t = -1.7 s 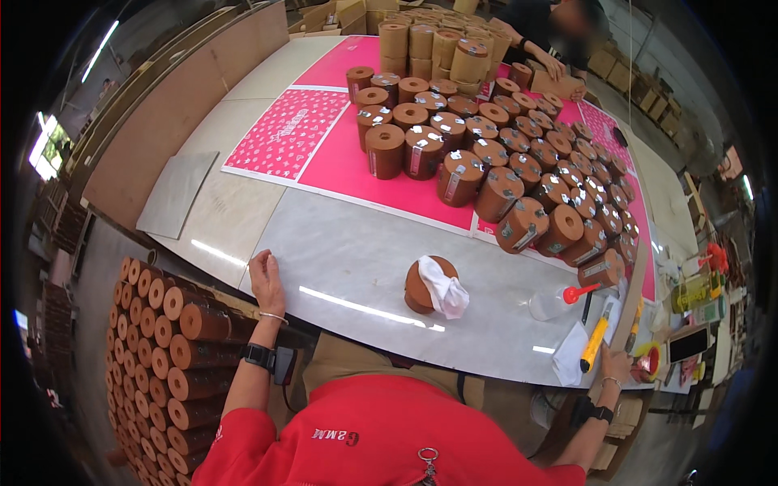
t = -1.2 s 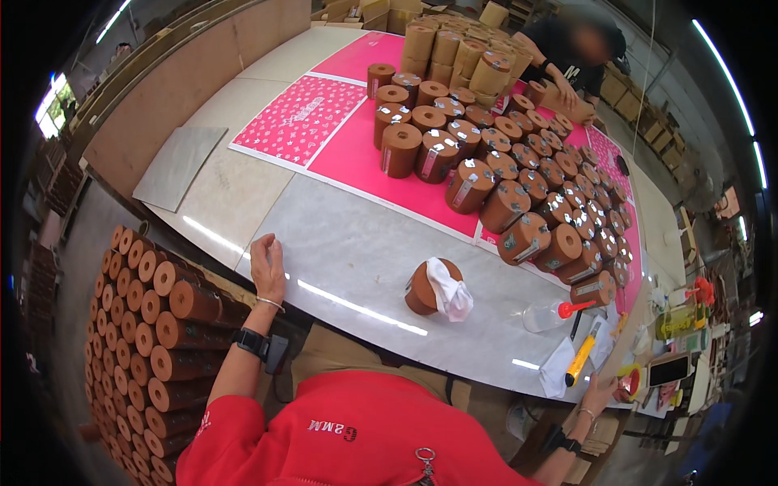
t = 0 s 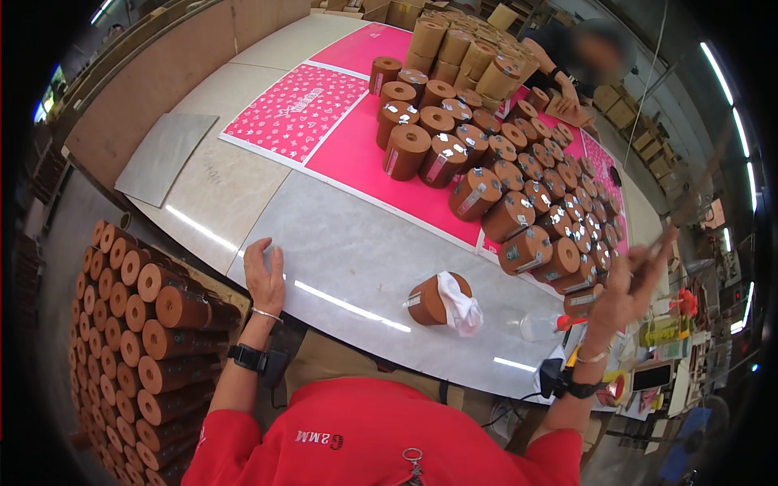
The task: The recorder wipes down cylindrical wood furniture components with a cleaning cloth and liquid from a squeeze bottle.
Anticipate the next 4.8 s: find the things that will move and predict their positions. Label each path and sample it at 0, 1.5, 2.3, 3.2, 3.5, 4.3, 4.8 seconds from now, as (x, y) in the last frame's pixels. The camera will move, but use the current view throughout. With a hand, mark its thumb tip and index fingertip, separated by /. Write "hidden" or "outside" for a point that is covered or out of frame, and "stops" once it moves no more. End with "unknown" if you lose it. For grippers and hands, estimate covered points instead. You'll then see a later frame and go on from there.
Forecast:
long flat wooden strip: (689, 207) (547, 205) (571, 204) (578, 217) (597, 240) (609, 363) (606, 347)
brown wooden cylinder with center hole: (406, 151) (406, 151) (406, 151) (421, 188) (426, 182) (412, 165) (412, 165)
left hand: (278, 248)/(271, 240) (287, 250)/(276, 239) (370, 212)/(352, 174) (427, 218)/(406, 179) (433, 214)/(413, 177) (354, 233)/(343, 207) (348, 284)/(345, 260)
right hand: (603, 260)/(640, 234) (553, 309)/(540, 285) (553, 310)/(563, 281) (551, 335)/(566, 308) (558, 354)/(578, 324) (583, 386)/(602, 384) (581, 366)/(600, 368)

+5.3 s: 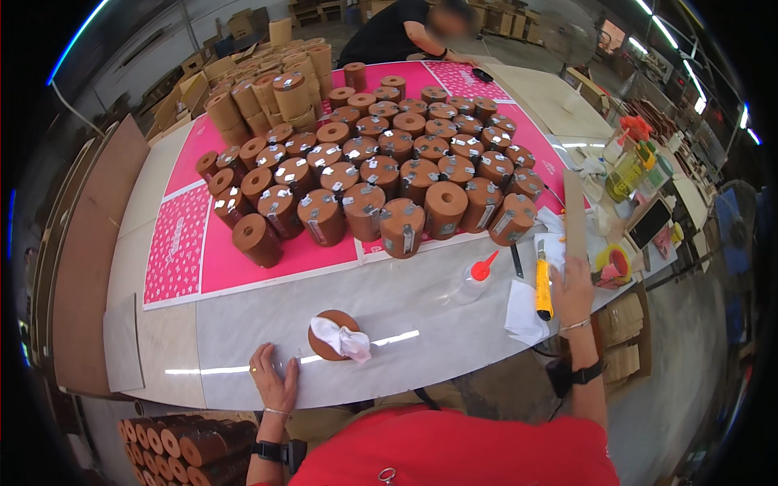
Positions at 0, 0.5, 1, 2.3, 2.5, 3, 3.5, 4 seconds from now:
long flat wooden strip: (575, 233) (567, 269) stops
white cleaning cloth: (340, 339) (340, 339) (321, 332) (427, 305) (412, 313) (376, 326) (369, 333) (367, 329)
brown wooden cylinder with center hole: (333, 335) (333, 335) (343, 336) (345, 333) (347, 333) (351, 334) (349, 337) (342, 333)
left hand: (289, 362)/(271, 347) (349, 374)/(306, 321) (366, 354)/(331, 316) (348, 357)/(325, 322) (339, 344)/(342, 338) (333, 343)/(338, 336) (329, 336)/(337, 325) (333, 329)/(332, 324)
right hand: (550, 273)/(566, 255) (349, 344)/(340, 305) (342, 338)/(327, 325) (426, 296)/(429, 291) (408, 308)/(410, 302) (376, 321)/(376, 313) (369, 327)/(367, 318) (369, 327)/(368, 318)

